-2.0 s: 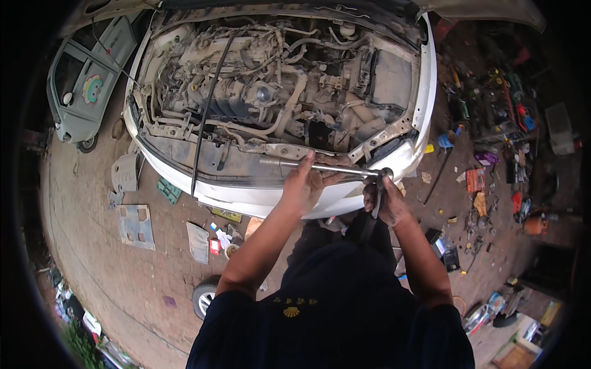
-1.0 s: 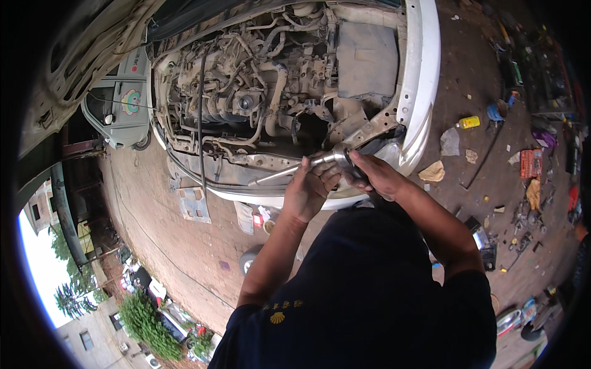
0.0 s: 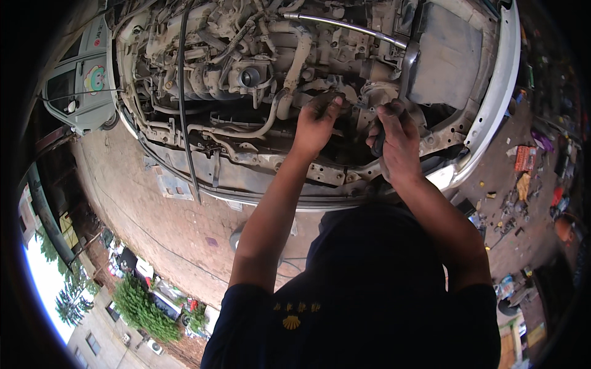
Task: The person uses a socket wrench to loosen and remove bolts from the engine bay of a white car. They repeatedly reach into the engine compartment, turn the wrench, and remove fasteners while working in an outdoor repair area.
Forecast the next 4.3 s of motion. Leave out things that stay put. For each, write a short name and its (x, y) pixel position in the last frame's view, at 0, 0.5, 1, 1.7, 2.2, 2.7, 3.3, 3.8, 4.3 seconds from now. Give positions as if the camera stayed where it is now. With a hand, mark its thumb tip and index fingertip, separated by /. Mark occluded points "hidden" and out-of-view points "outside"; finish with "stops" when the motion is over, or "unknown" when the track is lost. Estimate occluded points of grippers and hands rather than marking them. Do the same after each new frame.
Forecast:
ratchet socket wrench with long extension bar: (410, 50) (358, 20) (347, 23) (343, 17) (357, 28) (360, 23) (352, 18) stops
left hand: (339, 100)/(342, 99) (317, 142)/(316, 136) (320, 147)/(318, 143) (336, 14)/(323, 6) (343, 25)/(331, 22) (338, 7)/(328, 5) (306, 165)/(308, 151) (315, 162)/(312, 152) (315, 159)/(311, 154)
right hand: (383, 107)/(381, 113) (336, 60)/(335, 62) (329, 38)/(327, 44) (334, 43)/(331, 48) (345, 41)/(343, 46) (346, 40)/(344, 45) (345, 36)/(344, 41) (345, 29)/(346, 34) (349, 23)/(349, 29)

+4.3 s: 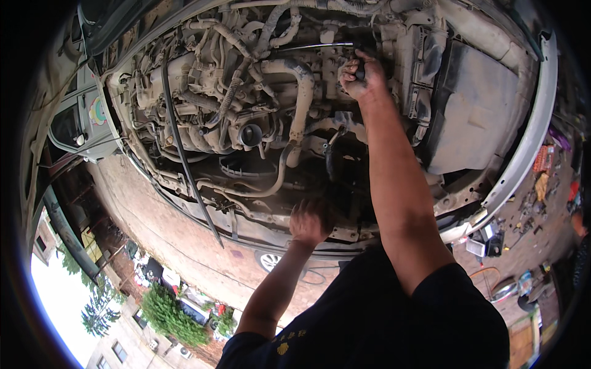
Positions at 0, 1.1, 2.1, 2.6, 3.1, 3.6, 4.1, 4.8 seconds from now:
ratchet socket wrench with long extension bar: (357, 46) (369, 42) (363, 41) (365, 42) (364, 42) (363, 42) (349, 40) (351, 42)
right hand: (355, 50)/(356, 60) (375, 42)/(372, 48) (369, 39)/(369, 44) (372, 43)/(370, 50) (369, 42)/(361, 45) (370, 43)/(361, 44) (361, 31)/(358, 25) (364, 36)/(354, 35)

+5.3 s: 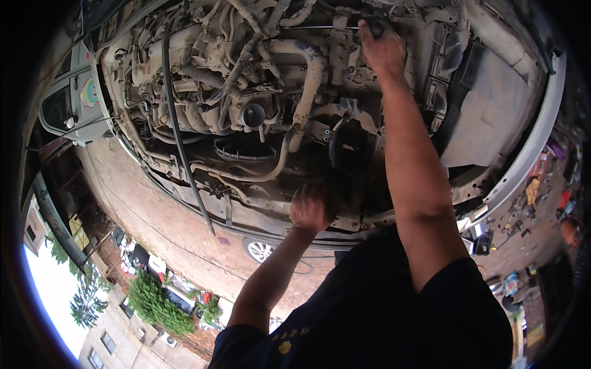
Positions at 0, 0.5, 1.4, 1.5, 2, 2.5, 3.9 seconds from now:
ratchet socket wrench with long extension bar: (368, 29) (367, 29) (381, 28) (376, 27) (361, 27) (364, 22) (358, 40)
left hand: (331, 201)/(329, 188) (334, 201)/(328, 190) (338, 202)/(334, 189) (334, 201)/(329, 188) (365, 23)/(351, 15) (392, 27)/(399, 33) (342, 47)/(340, 34)
right hand: (359, 23)/(373, 23) (358, 1)/(370, 26) outside outside (378, 15)/(371, 28) (387, 27)/(376, 27) (359, 32)/(372, 29)

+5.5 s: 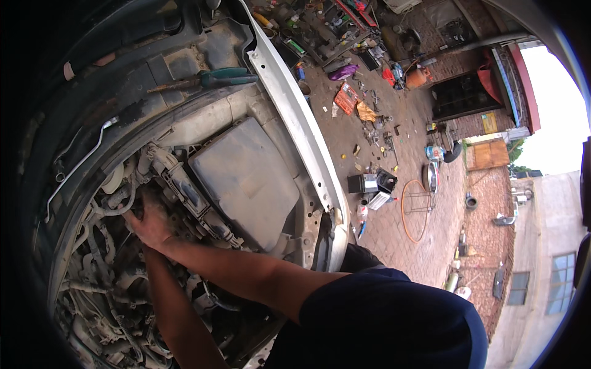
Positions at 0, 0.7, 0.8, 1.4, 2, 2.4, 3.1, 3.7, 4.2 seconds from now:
ratchet socket wrench with long extension bar: hidden (130, 226) (129, 227) (130, 223) (134, 219) (135, 223) (144, 210) (150, 201) (151, 197)
left hand: (126, 226)/(126, 215) (131, 206)/(136, 195) (141, 195)/(142, 189) (142, 200)/(148, 201) (155, 202)/(157, 197) (154, 208)/(158, 207) (222, 317)/(200, 305) (246, 355)/(237, 351) (246, 356)/(237, 352)
right hand: (128, 210)/(139, 188) (132, 205)/(138, 214) (134, 204)/(140, 213) (138, 205)/(141, 208) (148, 205)/(144, 208) (150, 212)/(146, 213) (145, 200)/(153, 208) (143, 199)/(147, 187) (138, 186)/(150, 185)

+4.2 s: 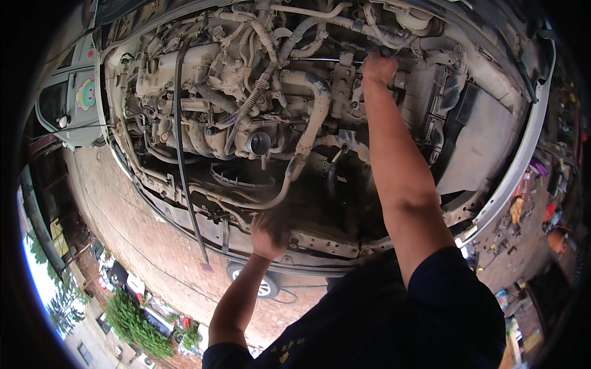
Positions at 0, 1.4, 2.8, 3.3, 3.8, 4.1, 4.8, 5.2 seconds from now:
ratchet socket wrench with long extension bar: (369, 64) (375, 61) (372, 66) (371, 66) (379, 64) (373, 68) (371, 65) (382, 70)
right hand: (370, 47)/(376, 57) (381, 74)/(382, 68) (369, 48)/(379, 49) (370, 57)/(383, 58) (375, 40)/(382, 42) (359, 86)/(382, 74) (367, 69)/(364, 74) (385, 72)/(381, 78)

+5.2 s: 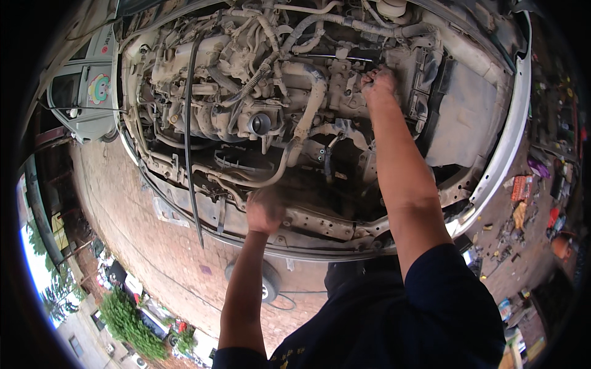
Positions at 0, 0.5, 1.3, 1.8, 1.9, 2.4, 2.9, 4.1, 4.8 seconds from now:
ratchet socket wrench with long extension bar: (378, 64) (370, 68) (387, 83) (412, 77) (433, 104) (410, 143) (376, 116) (360, 103) (361, 107)
right hand: (380, 66)/(377, 70) (337, 82)/(335, 88) (333, 114)/(337, 116) (357, 166)/(365, 158) (375, 206)/(385, 193) (374, 202)/(371, 212) (350, 141)/(344, 153) (357, 120)/(354, 130) (353, 120)/(356, 127)

